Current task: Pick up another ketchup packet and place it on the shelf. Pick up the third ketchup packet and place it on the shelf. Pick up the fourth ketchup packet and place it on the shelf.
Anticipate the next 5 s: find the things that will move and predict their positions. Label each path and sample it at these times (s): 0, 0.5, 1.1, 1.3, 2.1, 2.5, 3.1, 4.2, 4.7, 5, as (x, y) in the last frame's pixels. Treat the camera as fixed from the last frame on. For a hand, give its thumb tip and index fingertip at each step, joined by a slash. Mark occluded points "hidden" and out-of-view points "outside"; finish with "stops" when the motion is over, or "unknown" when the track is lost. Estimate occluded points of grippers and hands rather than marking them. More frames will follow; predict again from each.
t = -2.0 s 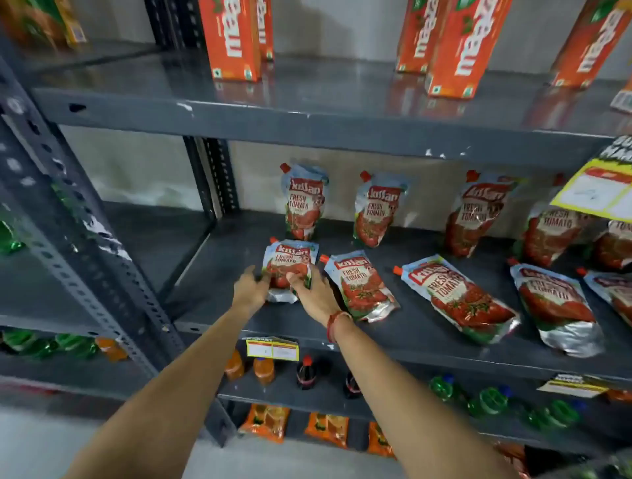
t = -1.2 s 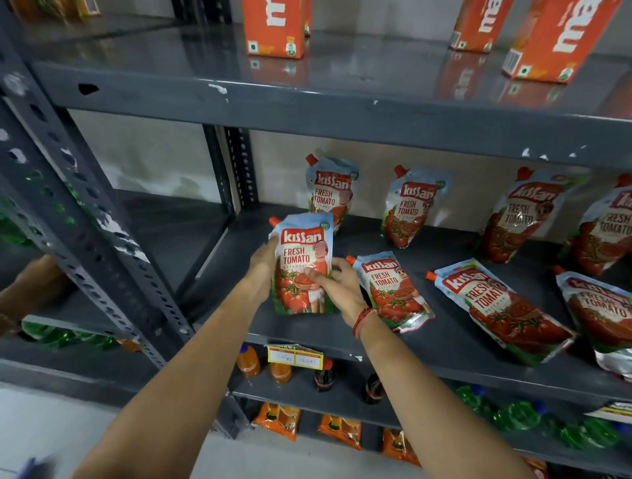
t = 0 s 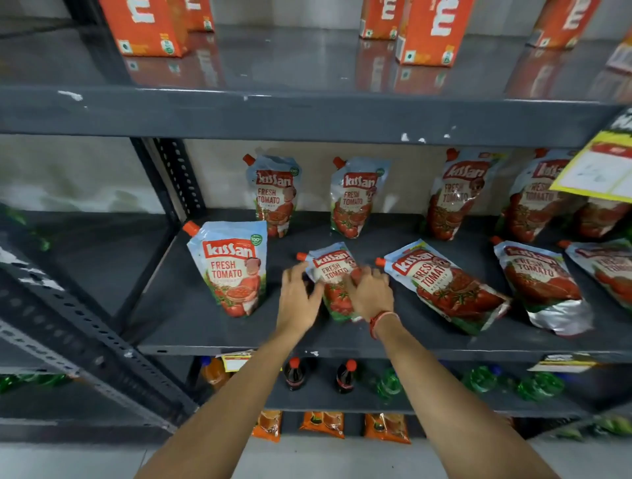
small Kissan ketchup pouch: (336, 281) (335, 274) (338, 267) (338, 266) (330, 270) stops
large Kissan ketchup pouch: (444, 286) (444, 286) (444, 286) (444, 286) (433, 284) (437, 290) (451, 254) (428, 260) stops
large Kissan ketchup pouch: (541, 285) (541, 285) (541, 285) (541, 285) (541, 285) (541, 285) (541, 285) (531, 285) (558, 267) (576, 258)
left hand: (323, 280)/(313, 264) (323, 247)/(321, 253) (312, 237)/(321, 240) (310, 240)/(316, 242) (404, 262)/(376, 269) (440, 256)/(420, 271) (452, 217)/(456, 219) (546, 284)/(505, 265) (561, 222)/(565, 231) (572, 221)/(578, 225)
right hand: (346, 274)/(363, 272) (332, 282)/(348, 269) (326, 287)/(352, 258) (327, 300)/(351, 270) (468, 275)/(480, 282) (462, 294)/(458, 288) (470, 254)/(470, 238) (559, 266)/(551, 280) (619, 220)/(599, 221) outside

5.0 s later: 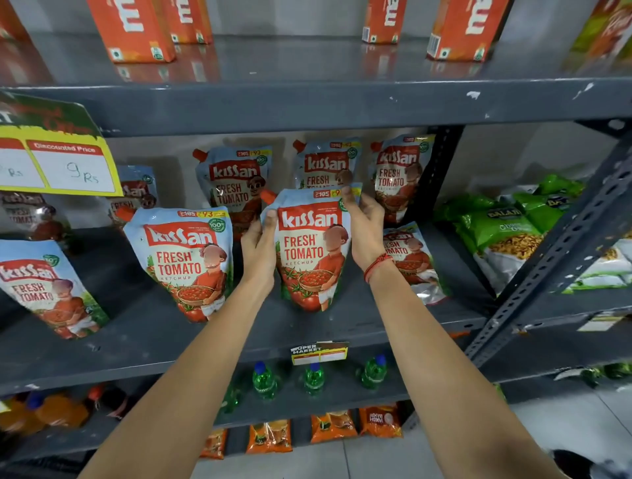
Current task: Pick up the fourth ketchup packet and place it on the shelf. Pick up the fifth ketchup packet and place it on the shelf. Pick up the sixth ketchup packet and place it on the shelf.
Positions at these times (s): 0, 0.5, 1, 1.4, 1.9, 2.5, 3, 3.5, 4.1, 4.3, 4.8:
large Kissan ketchup pouch: (413, 263) (413, 263) (396, 262) (393, 275) (406, 260) (433, 237) (427, 239) (454, 250) (461, 251) stops
left hand: (274, 213)/(284, 216) (285, 240)/(255, 227) (394, 289)/(394, 271) (378, 260)/(350, 261) (389, 229)/(389, 234) (416, 207)/(419, 220) (422, 299)/(399, 265) (443, 306)/(419, 269) (345, 308)/(344, 298) (285, 298)/(275, 291) (308, 307)/(292, 280)
right hand: (342, 191)/(335, 200) (386, 199)/(377, 204) (396, 262)/(420, 249) (392, 275)/(403, 270) (421, 241)/(424, 243) (462, 195)/(461, 199) (443, 250)/(435, 248) (465, 264)/(460, 259) (416, 300)/(422, 300) (342, 295)/(360, 277) (307, 295)/(325, 273)

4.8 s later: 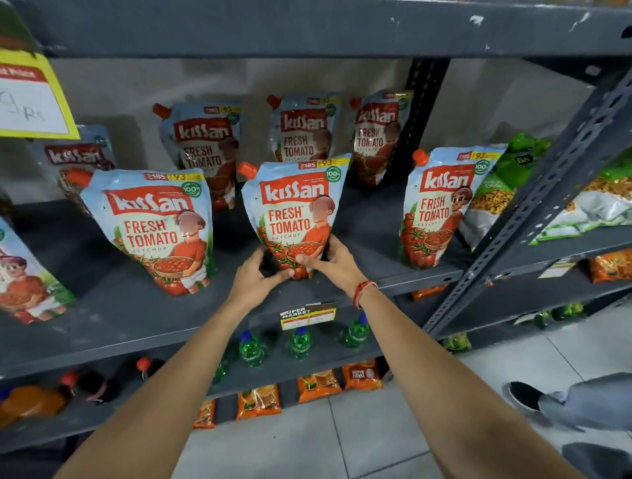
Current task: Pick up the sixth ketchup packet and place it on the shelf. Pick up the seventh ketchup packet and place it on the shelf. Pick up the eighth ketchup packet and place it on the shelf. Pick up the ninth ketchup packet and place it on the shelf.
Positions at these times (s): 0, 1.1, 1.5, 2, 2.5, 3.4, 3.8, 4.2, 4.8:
large Kissan ketchup pouch: (156, 231) (156, 231) (156, 231) (169, 228) (193, 244) stops
large Kissan ketchup pouch: (293, 216) (324, 226) (329, 232) stops
left hand: (295, 271)/(276, 245) (321, 280)/(299, 254) (236, 292)/(234, 281) (167, 287)/(151, 254) (187, 303)/(173, 272) (142, 317)/(141, 294) (2, 320)/outside (23, 320)/(19, 297) (32, 336)/(29, 315)
right hand: (294, 258)/(309, 237) (321, 268)/(337, 252) (327, 271)/(351, 270) (171, 284)/(208, 248) (216, 293)/(236, 267) (220, 306)/(236, 306) (51, 317)/(99, 282) (41, 312)/(68, 289) (56, 326)/(87, 301)

